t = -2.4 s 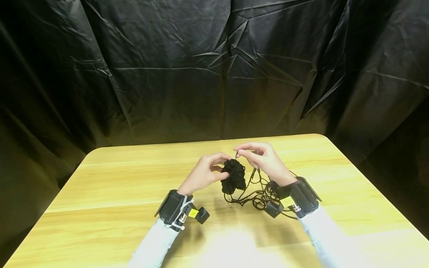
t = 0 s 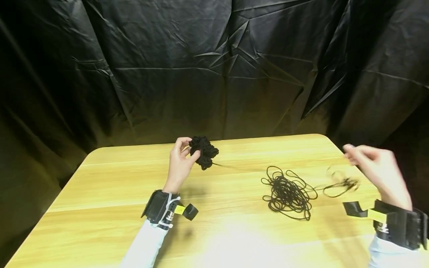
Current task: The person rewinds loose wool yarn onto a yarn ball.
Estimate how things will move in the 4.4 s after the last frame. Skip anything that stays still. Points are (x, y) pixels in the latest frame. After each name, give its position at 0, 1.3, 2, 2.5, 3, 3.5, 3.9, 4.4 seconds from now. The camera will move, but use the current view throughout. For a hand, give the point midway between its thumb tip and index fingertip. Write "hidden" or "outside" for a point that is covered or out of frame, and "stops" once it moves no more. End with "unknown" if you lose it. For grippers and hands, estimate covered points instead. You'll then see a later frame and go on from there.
black yarn ball: (203, 152) (222, 164) (224, 165) (232, 173) (220, 159) (218, 159) (221, 159) (230, 167)
left hand: (192, 147) (217, 158) (224, 162) (228, 171) (216, 153) (217, 155) (218, 158) (225, 166)

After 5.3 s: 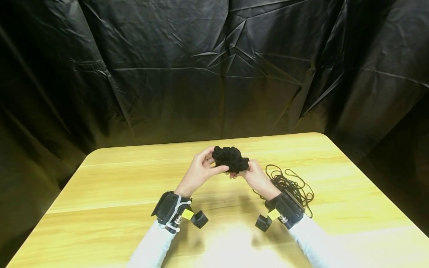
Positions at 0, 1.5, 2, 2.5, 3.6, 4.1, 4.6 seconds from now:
black yarn ball: (230, 159) (231, 170) (235, 171) (230, 164) (226, 156) (229, 158) (230, 165)
left hand: (222, 160) (225, 168) (227, 170) (223, 162) (216, 154) (223, 157) (224, 161)
right hand: (227, 170) (232, 156) (232, 158) (233, 164) (224, 171) (219, 181) (221, 182)

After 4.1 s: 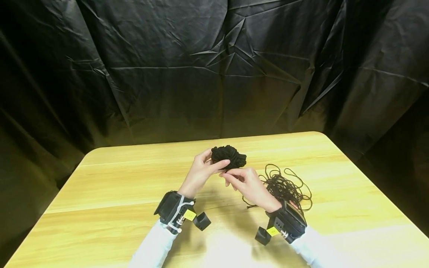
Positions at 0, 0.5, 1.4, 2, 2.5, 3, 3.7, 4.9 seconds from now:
black yarn ball: (228, 158) (229, 165) (232, 176) (222, 162) (224, 164) (226, 170) (231, 183) (224, 162)
loose black yarn: (283, 188) (282, 188) (278, 191) (280, 189) (278, 189) (274, 190) (269, 192) (271, 193)
left hand: (222, 157) (223, 160) (227, 174) (216, 159) (222, 159) (224, 164) (230, 177) (215, 155)
right hand: (218, 180) (220, 182) (230, 163) (226, 168) (223, 179) (232, 183) (232, 167) (220, 184)

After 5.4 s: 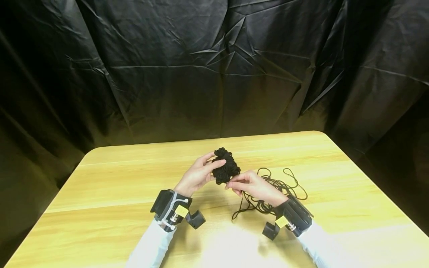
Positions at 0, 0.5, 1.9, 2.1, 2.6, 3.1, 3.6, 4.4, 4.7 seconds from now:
black yarn ball: (225, 166) (217, 163) (224, 164) (224, 164) (230, 172) (230, 176) (223, 160) (225, 168) (227, 175)
left hand: (220, 157) (210, 156) (218, 159) (220, 160) (227, 169) (229, 170) (217, 153) (222, 161) (224, 169)
right hand: (223, 188) (244, 182) (235, 176) (231, 174) (232, 156) (229, 153) (223, 173) (224, 178) (228, 162)

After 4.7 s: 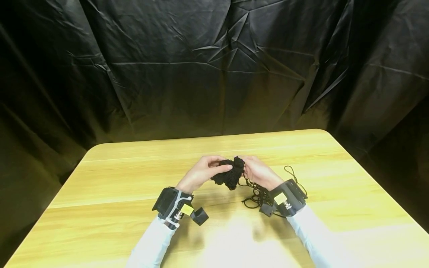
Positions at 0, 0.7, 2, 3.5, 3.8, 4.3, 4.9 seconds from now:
black yarn ball: (229, 173) (226, 170) (231, 175) (223, 158) (224, 160) (228, 172) (229, 180)
left hand: (226, 167) (223, 164) (229, 170) (217, 151) (218, 154) (225, 166) (226, 171)
right hand: (230, 160) (225, 166) (231, 164) (222, 176) (221, 188) (230, 175) (234, 158)

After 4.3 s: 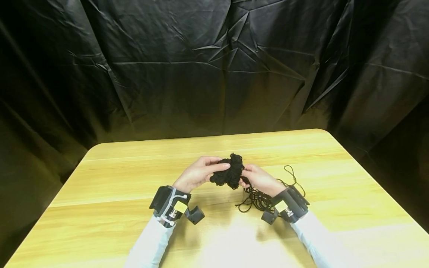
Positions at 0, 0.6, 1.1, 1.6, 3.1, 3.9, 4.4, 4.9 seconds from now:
black yarn ball: (228, 171) (229, 179) (226, 167) (224, 159) (222, 152) (231, 169) (229, 171) (225, 160)
left hand: (225, 165) (226, 171) (223, 158) (218, 152) (216, 148) (228, 166) (227, 163) (220, 152)
right hand: (230, 175) (234, 157) (228, 158) (217, 187) (222, 183) (232, 155) (231, 151) (228, 164)

